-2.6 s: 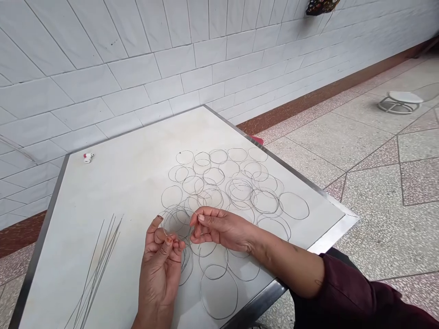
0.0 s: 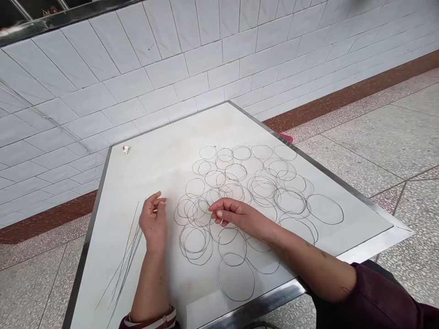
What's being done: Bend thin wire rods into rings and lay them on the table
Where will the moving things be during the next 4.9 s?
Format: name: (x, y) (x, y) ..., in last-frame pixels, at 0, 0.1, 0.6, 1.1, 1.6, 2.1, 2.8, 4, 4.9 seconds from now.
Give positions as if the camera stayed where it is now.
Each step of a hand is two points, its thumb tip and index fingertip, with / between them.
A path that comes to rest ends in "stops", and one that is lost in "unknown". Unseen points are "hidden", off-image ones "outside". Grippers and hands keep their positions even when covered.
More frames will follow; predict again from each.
thin metal wire: hidden hidden hidden hidden (121, 243) (100, 246) (169, 270) (204, 279) (216, 293)
left hand: (163, 203)/(161, 194) (160, 203)/(157, 194) (172, 237)/(175, 226) (122, 241)/(116, 231) (132, 232)/(125, 226) (98, 239)/(104, 228) (159, 305)/(170, 276) (188, 314)/(197, 289) (171, 323)/(178, 301)
right hand: (216, 212)/(210, 212) (216, 210)/(211, 212) (220, 208)/(214, 210) (230, 317)/(223, 323) outside outside (232, 296)/(221, 290) (242, 278)/(236, 259) (268, 265)/(265, 262)

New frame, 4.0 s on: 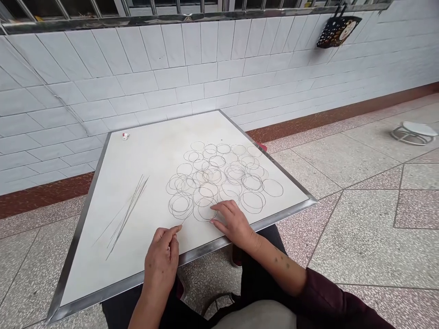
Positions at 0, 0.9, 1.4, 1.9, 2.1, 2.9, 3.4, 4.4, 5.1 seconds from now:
thin metal wire: (187, 219) (195, 220) (198, 222) (200, 227) (199, 229) (199, 244) (203, 246) (206, 243) (202, 239)
left hand: (174, 235)/(181, 227) (163, 236)/(168, 232) (186, 222)/(190, 216) (181, 225)/(183, 221) (178, 225)/(180, 219) (184, 229)/(189, 222) (200, 238)/(206, 232) (205, 238)/(202, 218) (194, 236)/(197, 233)
right hand: (212, 221)/(209, 210) (227, 200)/(227, 205) (213, 216)/(213, 220) (214, 219)/(210, 221) (214, 220)/(209, 220) (219, 222)/(205, 212) (213, 238)/(200, 221) (211, 242)/(199, 238) (208, 237)/(197, 221)

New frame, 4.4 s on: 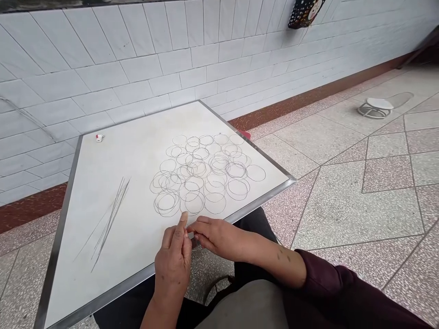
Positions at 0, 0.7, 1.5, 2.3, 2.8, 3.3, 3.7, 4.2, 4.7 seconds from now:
thin metal wire: (191, 239) (188, 235) (187, 209) (191, 187) stops
left hand: (190, 234)/(185, 215) (179, 234)/(184, 230) (178, 207)/(178, 202) (183, 181)/(181, 171) (181, 180)/(181, 172) (184, 181)/(180, 173) (186, 183)/(182, 174) stops
right hand: (197, 237)/(184, 235) (193, 232)/(181, 219) (181, 201)/(180, 205) (186, 176)/(181, 179) stops

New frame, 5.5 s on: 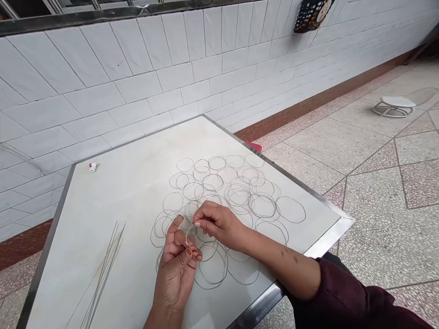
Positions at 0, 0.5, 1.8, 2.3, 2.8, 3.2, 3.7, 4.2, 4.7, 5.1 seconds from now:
thin metal wire: (202, 239) (184, 225) (187, 228) (191, 221) (188, 220) (188, 220) (181, 224) (184, 225) (180, 225) (180, 227)
left hand: (195, 246)/(180, 218) (176, 240)/(162, 217) (180, 235)/(168, 221) (184, 238)/(173, 224) (181, 235)/(170, 223) (180, 235)/(168, 223) (171, 234)/(161, 222) (174, 236)/(165, 224) (173, 235)/(159, 226) (172, 234)/(159, 225)
right hand: (195, 224)/(196, 228) (190, 239)/(192, 233) (183, 247)/(185, 245) (187, 245)/(189, 251) (189, 241)/(186, 246) (192, 238)/(184, 245) (191, 235)/(197, 224) (185, 243)/(189, 242) (186, 240)/(192, 239) (191, 232)/(193, 237)

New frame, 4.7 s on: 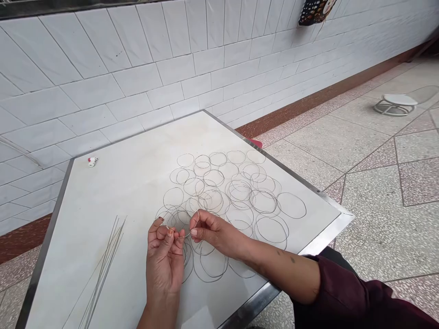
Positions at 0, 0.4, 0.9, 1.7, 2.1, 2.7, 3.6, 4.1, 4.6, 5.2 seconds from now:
left hand: (174, 230)/(160, 221) (173, 229)/(160, 220) (175, 230)/(162, 220) (175, 229)/(162, 219) (176, 230)/(165, 217) (178, 231)/(167, 218) (185, 234)/(174, 217) (185, 235)/(176, 217) (186, 235)/(177, 217) (176, 231)/(164, 216)
right hand: (187, 234)/(193, 233) (193, 226)/(195, 232) (194, 227)/(196, 233) (195, 221)/(196, 235) (199, 216)/(202, 222) (200, 215)/(201, 221) (202, 210)/(200, 217) (202, 210)/(199, 216) (202, 212)/(199, 216) (201, 213)/(196, 221)

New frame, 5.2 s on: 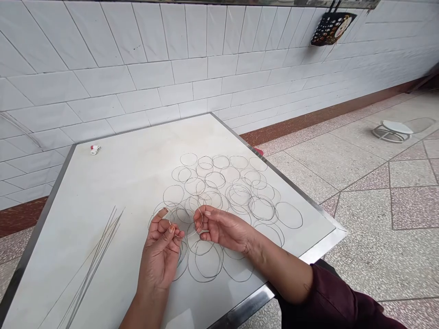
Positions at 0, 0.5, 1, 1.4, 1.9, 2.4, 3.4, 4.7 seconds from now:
thin metal wire: (185, 218) (186, 218) (188, 216) (183, 216) (182, 216) (191, 217) (200, 218) (204, 232)
left hand: (176, 225)/(165, 211) (176, 226)/(165, 211) (177, 226)/(166, 211) (173, 225)/(161, 212) (176, 224)/(165, 211) (189, 228)/(176, 208) (191, 230)/(190, 213) (192, 229)/(199, 230)
right hand: (203, 211)/(197, 218) (201, 216)/(201, 217) (203, 216)/(205, 211) (200, 219)/(199, 218) (194, 228)/(195, 227) (201, 214)/(200, 203) (201, 222)/(197, 226) (200, 224)/(197, 227)

